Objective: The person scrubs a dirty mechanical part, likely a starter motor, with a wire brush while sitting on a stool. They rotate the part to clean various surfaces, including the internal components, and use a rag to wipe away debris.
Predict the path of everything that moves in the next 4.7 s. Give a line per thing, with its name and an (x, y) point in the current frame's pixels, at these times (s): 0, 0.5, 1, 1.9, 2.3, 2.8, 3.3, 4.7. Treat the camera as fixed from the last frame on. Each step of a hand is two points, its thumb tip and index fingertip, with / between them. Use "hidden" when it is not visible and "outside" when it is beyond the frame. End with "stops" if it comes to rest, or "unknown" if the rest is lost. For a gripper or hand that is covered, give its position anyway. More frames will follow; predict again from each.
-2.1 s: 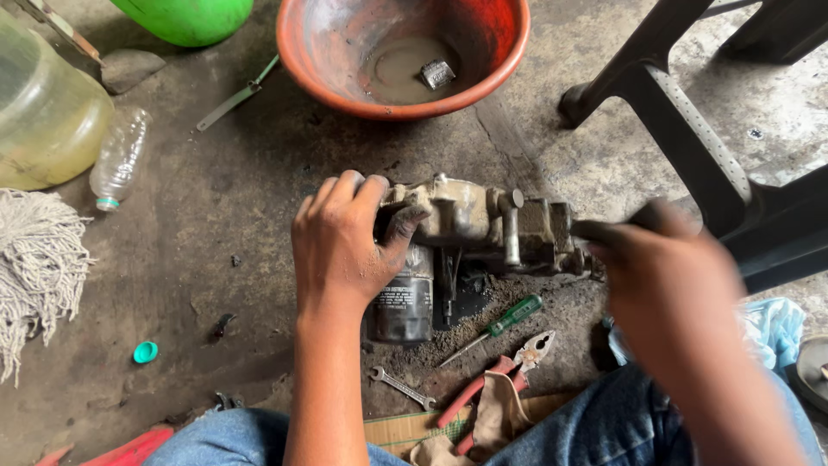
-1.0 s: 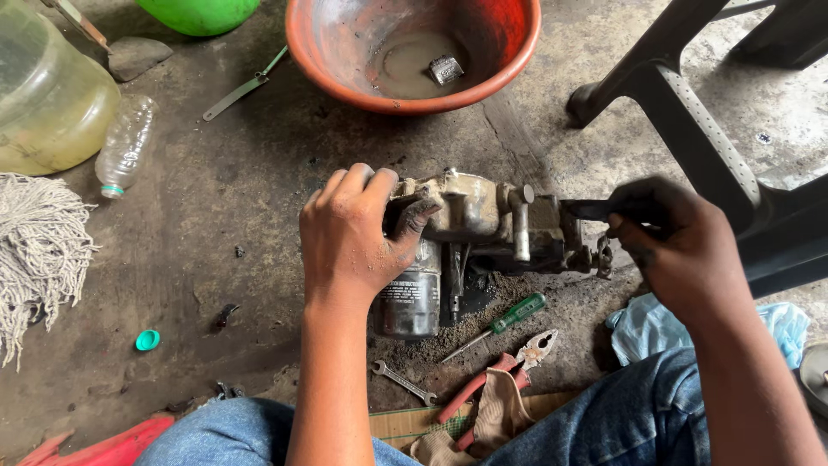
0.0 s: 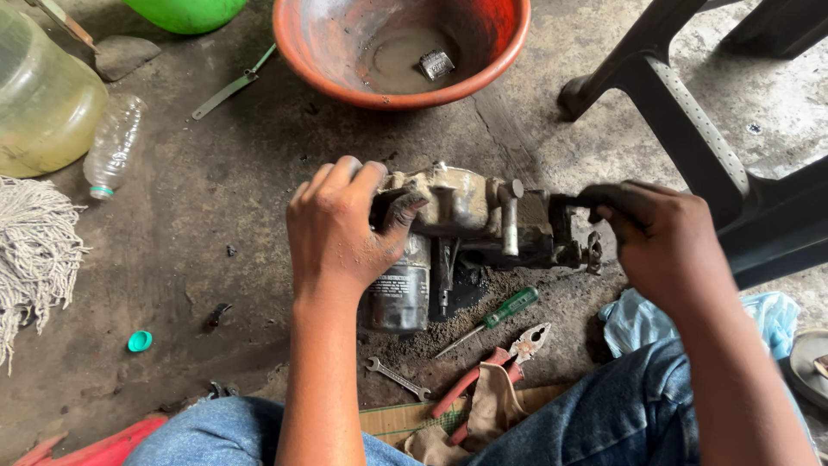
metal engine casing with oil filter: (461, 225) (460, 222) (481, 231) (475, 227) (475, 223) (475, 223) (472, 223) (466, 225)
flat dark scraper blade: (580, 202) (582, 222) (585, 211) (588, 204) (590, 198) (588, 205) (592, 226) (579, 200)
left hand: (424, 198)/(380, 187) (430, 190)/(378, 183) (461, 210)/(402, 192) (436, 201)/(394, 187) (430, 201)/(398, 180) (428, 202)/(397, 182) (431, 200)/(395, 182) (441, 201)/(391, 176)
right hand: (603, 213)/(588, 192) (609, 231)/(591, 208) (614, 227)/(593, 199) (608, 210)/(594, 193) (607, 206)/(597, 187) (609, 212)/(601, 198) (609, 223)/(604, 212) (590, 206)/(584, 186)

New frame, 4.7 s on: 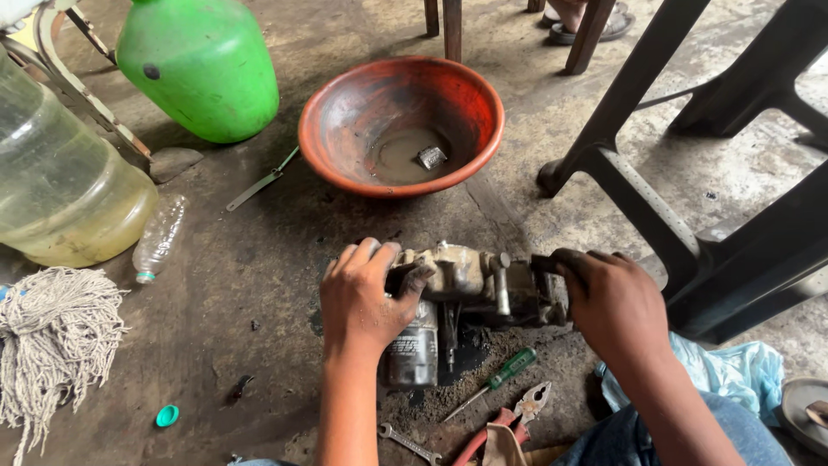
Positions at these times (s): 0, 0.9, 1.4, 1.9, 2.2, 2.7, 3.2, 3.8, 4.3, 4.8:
flat dark scraper blade: (552, 265) (546, 278) (561, 275) (559, 282) (544, 292) (544, 274) (555, 269) (539, 287) (547, 273) (563, 265)
left hand: (438, 271)/(397, 251) (430, 260)/(393, 250) (429, 263)/(393, 247) (423, 259)/(390, 243) (425, 260)/(390, 244) (412, 254)/(383, 246) (426, 263)/(389, 246) (434, 270)/(401, 247) (437, 269)/(400, 248) (441, 269)/(401, 246)
right hand: (561, 270)/(555, 254) (558, 285)/(557, 274) (574, 287)/(559, 271) (563, 303)/(545, 278) (547, 312)/(540, 290) (556, 271)/(552, 278) (568, 275)/(567, 267) (556, 298)/(549, 283) (557, 286)/(564, 279) (575, 280)/(577, 268)

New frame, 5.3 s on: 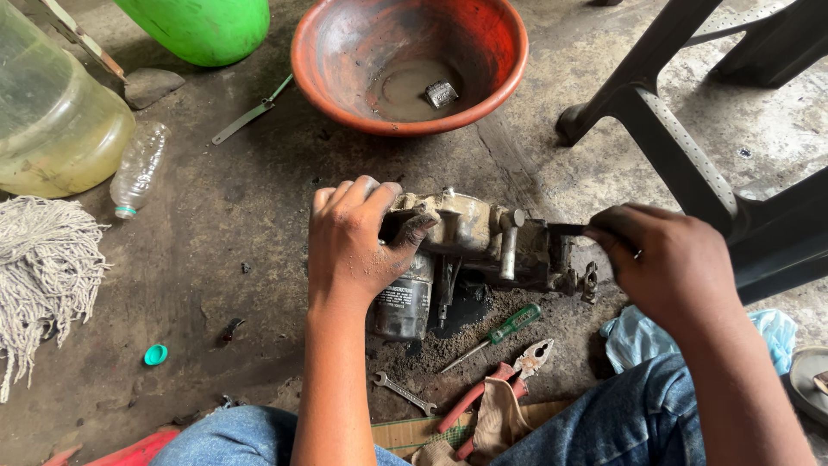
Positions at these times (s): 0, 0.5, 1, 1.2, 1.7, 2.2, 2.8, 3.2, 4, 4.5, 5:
flat dark scraper blade: (574, 230) (573, 236) (556, 257) (558, 239) (568, 246) (557, 246) (560, 240) (550, 243) (554, 224) (549, 251) (561, 225)
right hand: (592, 241)/(594, 229) (582, 256)/(582, 242) (568, 274)/(562, 256) (561, 258)/(560, 240) (563, 264)/(567, 252) (558, 258)/(558, 244) (563, 254)/(560, 240) (550, 255)/(552, 239) (558, 236)/(565, 235) (559, 254)/(559, 243) (569, 237)/(575, 230)

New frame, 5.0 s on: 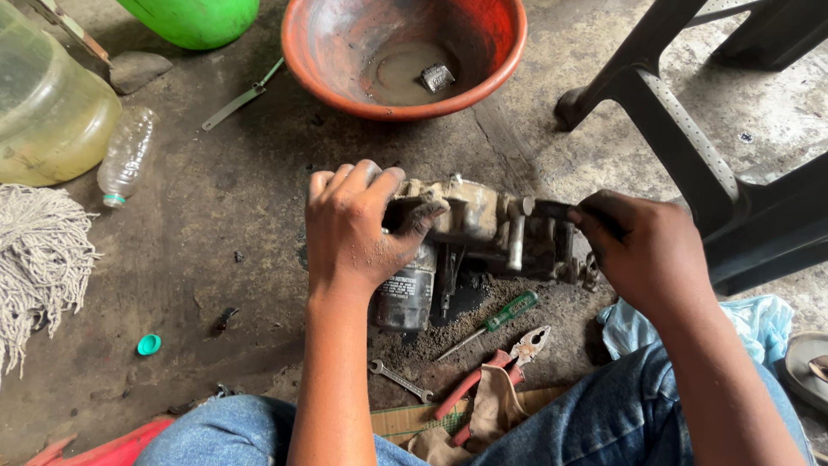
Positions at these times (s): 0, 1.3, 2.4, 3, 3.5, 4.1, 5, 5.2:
metal engine casing with oil filter: (466, 233) (466, 234) (456, 239) (447, 236) (449, 231) (454, 241) stops
flat dark scraper blade: (563, 211) (553, 237) (532, 222) (520, 233) (511, 243) (524, 221) (528, 222) (515, 241)
left hand: (452, 208)/(401, 185) (454, 211)/(404, 180) (422, 217)/(373, 167) (414, 209)/(367, 170) (416, 205)/(368, 167) (424, 214)/(374, 169) stops
right hand: (571, 223)/(577, 216) (562, 239)/(568, 229) (546, 241)/(532, 212) (525, 251)/(514, 226) (537, 263)/(514, 233) (541, 249)/(526, 225) (545, 217)/(537, 203) (536, 232)/(529, 217)

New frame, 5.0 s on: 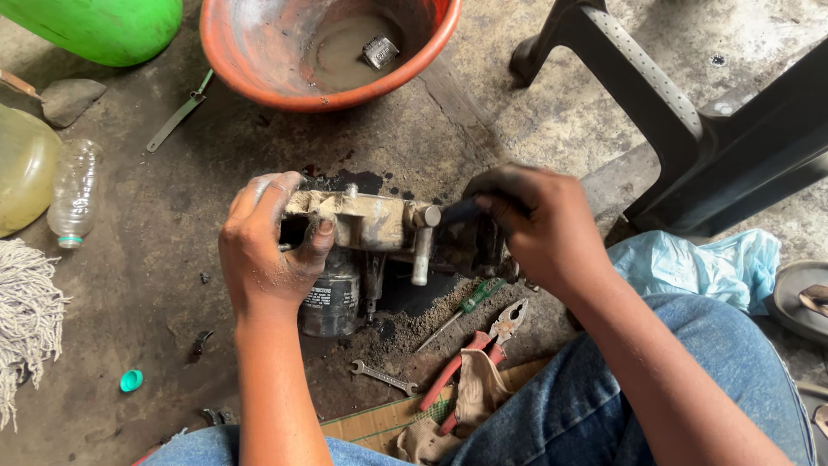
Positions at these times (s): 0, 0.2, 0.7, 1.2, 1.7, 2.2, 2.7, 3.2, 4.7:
metal engine casing with oil filter: (388, 242) (389, 244) (390, 241) (391, 245) (394, 239) (389, 243) (384, 242) (385, 241) (414, 216)
flat dark scraper blade: (463, 211) (452, 233) (462, 208) (452, 242) (470, 206) (484, 207) (480, 198) (469, 218) hidden
left hand: (342, 220)/(298, 179) (344, 224)/(299, 178) (342, 221)/(297, 179) (349, 223)/(302, 177) (348, 220)/(302, 176) (346, 220)/(301, 181) (342, 219)/(298, 178) (341, 224)/(299, 179) (323, 243)/(312, 224)
right hand: (480, 203)/(471, 190) (473, 221)/(463, 206) (475, 202)/(470, 190) (469, 231)/(456, 215) (493, 192)/(483, 182) (497, 206)/(487, 195) (497, 193)/(488, 188) (495, 205)/(484, 189) (504, 181)/(500, 189)

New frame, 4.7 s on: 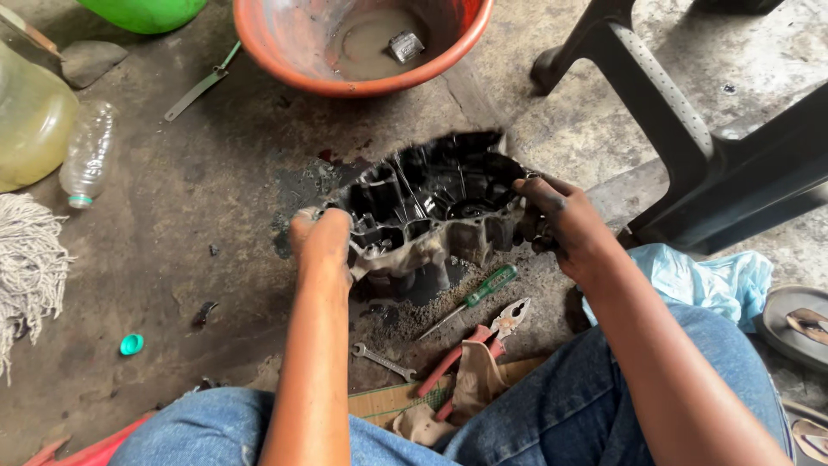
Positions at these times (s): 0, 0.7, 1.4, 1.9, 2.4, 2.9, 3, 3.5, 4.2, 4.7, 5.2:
metal engine casing with oil filter: (433, 207) (410, 152) (414, 178) (404, 149) (428, 171) (434, 164) (431, 162) (436, 164) (432, 164) (435, 167) (436, 170)
left hand: (344, 225)/(333, 207) (310, 210)/(266, 172) (317, 205)/(310, 198) (292, 183)/(280, 155) (316, 183)/(321, 182) (335, 204)/(316, 214) (329, 204)/(315, 213) (332, 206)/(314, 188) (321, 205)/(316, 198) (329, 201)/(329, 180) (337, 205)/(321, 186)
right hand: (524, 180)/(518, 188) (505, 196)/(507, 152) (515, 173)/(511, 161) (535, 156)/(523, 137) (546, 147)/(528, 144) (525, 164)/(527, 127) (531, 164)/(531, 124) (545, 173)/(543, 136) (542, 187)/(548, 143) (543, 186)/(550, 142) (538, 176)/(541, 141)

